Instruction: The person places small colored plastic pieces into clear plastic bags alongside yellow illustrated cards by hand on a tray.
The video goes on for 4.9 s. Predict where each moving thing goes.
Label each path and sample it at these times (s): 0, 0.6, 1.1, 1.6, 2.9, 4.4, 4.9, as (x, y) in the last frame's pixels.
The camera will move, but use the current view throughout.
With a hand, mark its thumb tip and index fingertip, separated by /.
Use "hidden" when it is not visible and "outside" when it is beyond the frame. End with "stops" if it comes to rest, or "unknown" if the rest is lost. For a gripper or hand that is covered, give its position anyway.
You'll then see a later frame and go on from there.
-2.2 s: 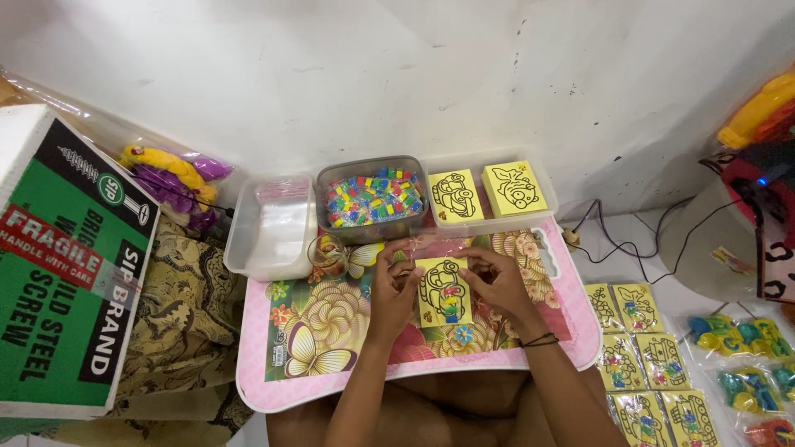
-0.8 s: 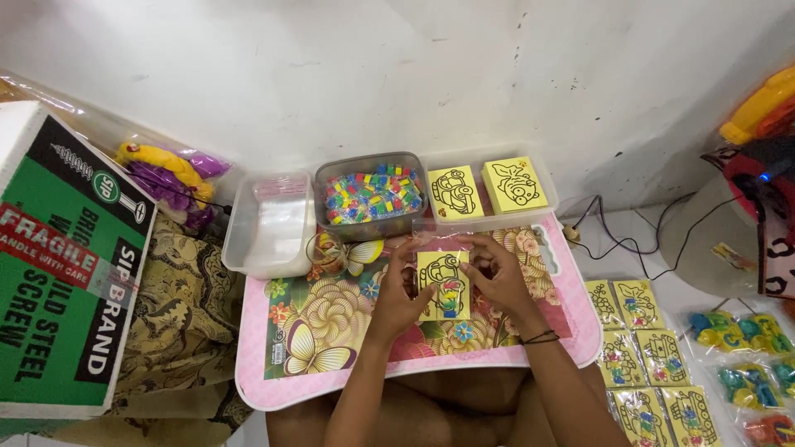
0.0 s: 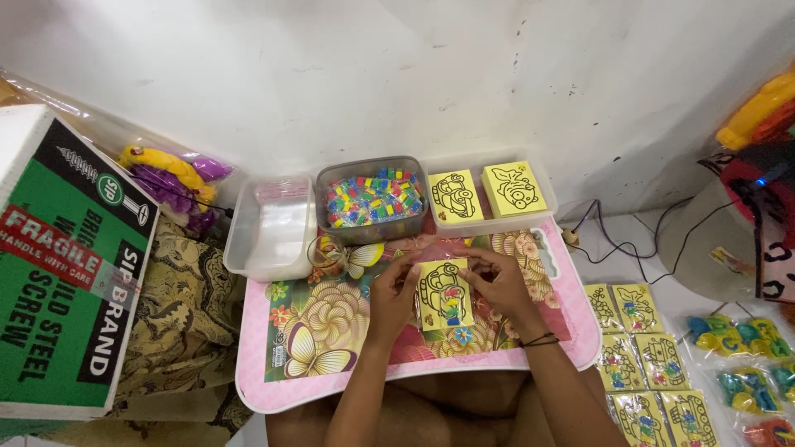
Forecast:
bagged yellow car card with colored pieces: (445, 293) (445, 296) (444, 299) (451, 294) (448, 295) (448, 288) (451, 278)
left hand: (416, 268)/(422, 253) (414, 264)/(419, 266) (412, 266)/(419, 276) (399, 262)/(406, 270) (419, 273)/(424, 281) (421, 276)/(420, 269) (426, 284)/(418, 254)
right hand: (462, 272)/(459, 252) (460, 275)/(462, 262) (467, 267)/(464, 267) (472, 260)/(468, 257) (474, 264)/(468, 262) (476, 263)/(470, 261) (478, 259)/(478, 255)

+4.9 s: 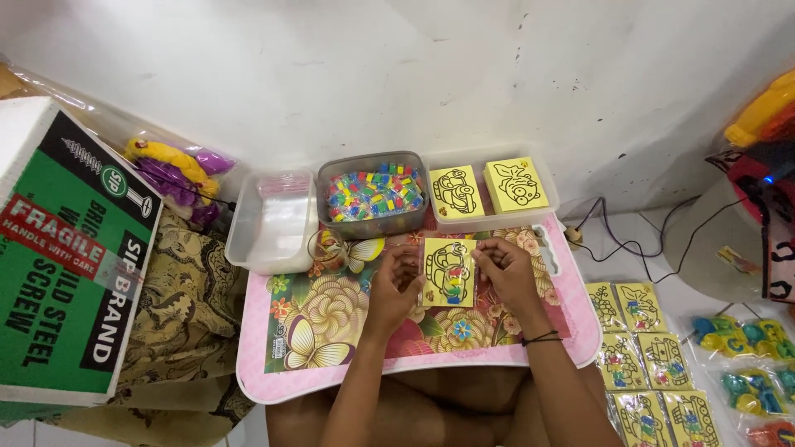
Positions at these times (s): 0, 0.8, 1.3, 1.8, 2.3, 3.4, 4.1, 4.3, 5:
bagged yellow car card with colored pieces: (448, 272) (461, 264) (446, 281) (445, 290) (447, 288) (453, 283) (449, 275) (449, 275) (472, 262)
left hand: (424, 278)/(416, 249) (428, 278)/(417, 247) (418, 264)/(405, 240) (418, 266)/(406, 257) (418, 266)/(423, 259) (426, 277)/(425, 248) (423, 274)/(418, 248) (425, 273)/(418, 246) (415, 264)/(415, 247)
right hand: (476, 254)/(475, 250) (487, 243)/(487, 244) (471, 259)/(469, 256) (459, 267)/(467, 228) (463, 266)/(463, 256) (474, 258)/(473, 247) (469, 259)/(472, 261) (469, 259)/(473, 259) (494, 243)/(493, 248)

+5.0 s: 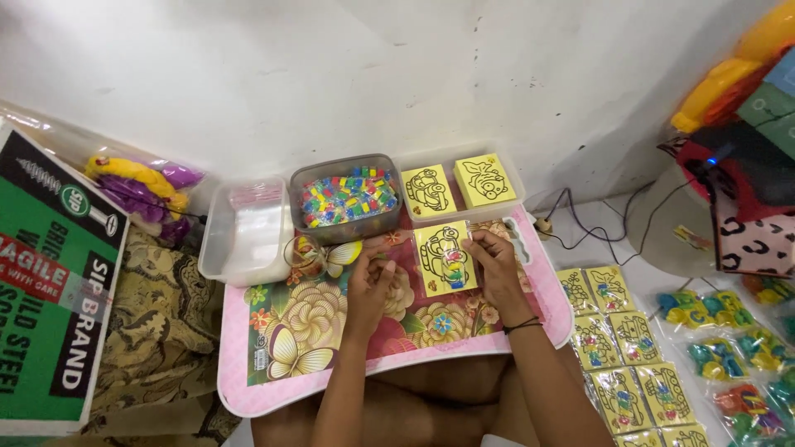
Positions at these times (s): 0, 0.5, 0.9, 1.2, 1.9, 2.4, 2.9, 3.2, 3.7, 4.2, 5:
bagged yellow car card with colored pieces: (445, 258) (509, 235) (605, 225) (641, 253) (609, 262) (603, 246) (612, 250) (618, 254) stops
left hand: (389, 264)/(389, 247) (384, 257)/(385, 244) (377, 247)/(378, 240) (393, 246)/(394, 243) (415, 247)/(416, 242) (407, 260)/(408, 260) (413, 270)/(414, 267) (419, 264)/(421, 264) (421, 261)/(421, 259) (427, 260)/(428, 254) (430, 256)/(433, 254)
right hand: (464, 238)/(464, 244) (535, 208)/(532, 215) (633, 211)/(624, 210) (667, 244)/(661, 242) (630, 258)/(631, 253) (625, 243)/(623, 239) (602, 258)/(607, 238) (592, 256)/(602, 244) (587, 264)/(592, 247) (579, 274)/(586, 250) (581, 282)/(581, 253)

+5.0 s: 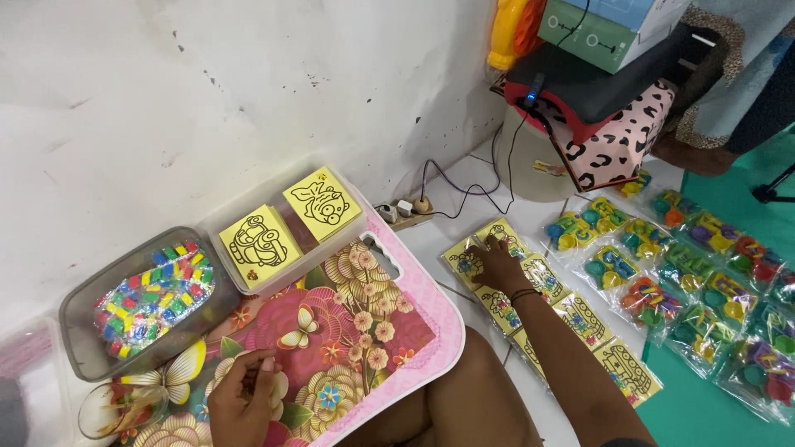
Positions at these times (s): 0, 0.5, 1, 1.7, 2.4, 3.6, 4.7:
clear plastic bag: hidden hidden hidden hidden hidden (180, 291) (184, 385)
left hand: (270, 367)/(276, 359) (269, 371)/(274, 360) (266, 372)/(270, 360) (274, 371)/(273, 347) (195, 309)/(182, 284) (160, 312)/(180, 294) (145, 428)/(108, 377)
right hand: (478, 280)/(467, 249) (481, 279)/(472, 251) (485, 271)/(478, 251) (315, 342)/(307, 329) (354, 353)/(351, 334) (359, 349)/(361, 340) (230, 325)/(232, 331)

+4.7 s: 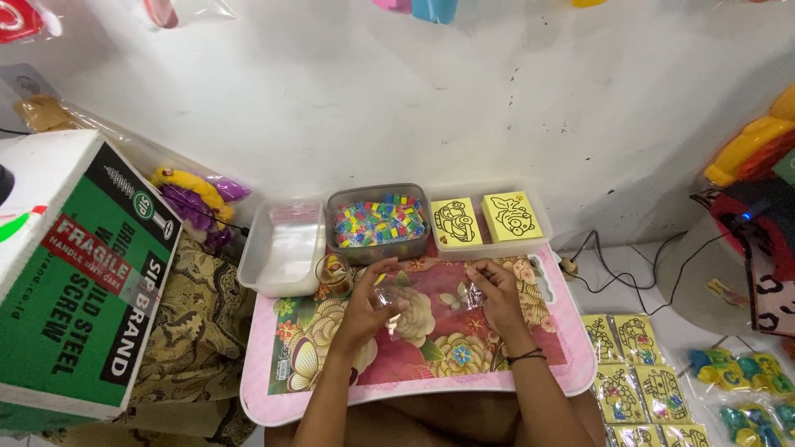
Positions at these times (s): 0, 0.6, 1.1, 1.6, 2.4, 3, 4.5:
clear plastic bag: (429, 292) (432, 281) (427, 282) (423, 282) (424, 277) (427, 275) (430, 279)
left hand: (406, 304)/(395, 260) (404, 286)/(408, 284) (401, 283)/(403, 286) (405, 291)/(409, 291) (403, 285)/(408, 293) (398, 282)/(406, 290) (398, 283)/(398, 285)
right hand: (469, 269)/(466, 274) (465, 266)/(464, 271) (462, 269)/(459, 272) (447, 278)/(438, 280) (467, 258)/(456, 268) (470, 263)/(437, 287) (484, 264)/(461, 262)

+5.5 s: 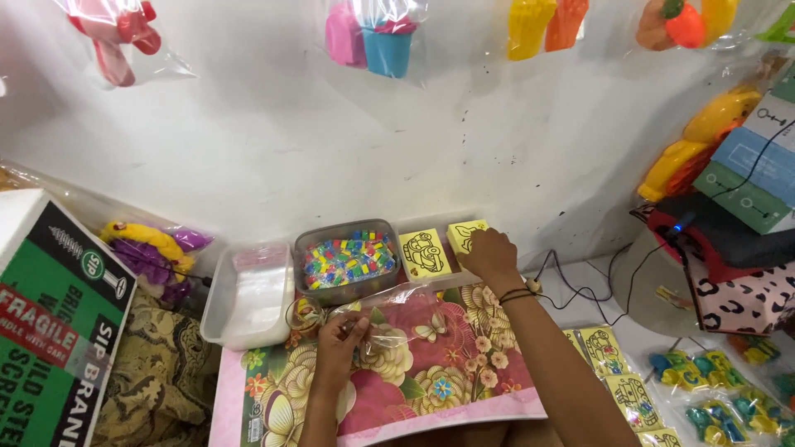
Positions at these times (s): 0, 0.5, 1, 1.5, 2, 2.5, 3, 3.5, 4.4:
yellow fish card: (467, 233) (470, 231) (459, 249) (449, 290) (448, 297) (452, 299) (451, 303) (459, 296) (453, 301)
right hand: (464, 257)/(478, 250) (464, 258)/(470, 253) (483, 252)/(467, 244) (458, 294)/(461, 259) (461, 295)/(465, 276) (466, 293)/(467, 277) (462, 294)/(459, 278) (473, 287)/(472, 273) (467, 292)/(465, 277)

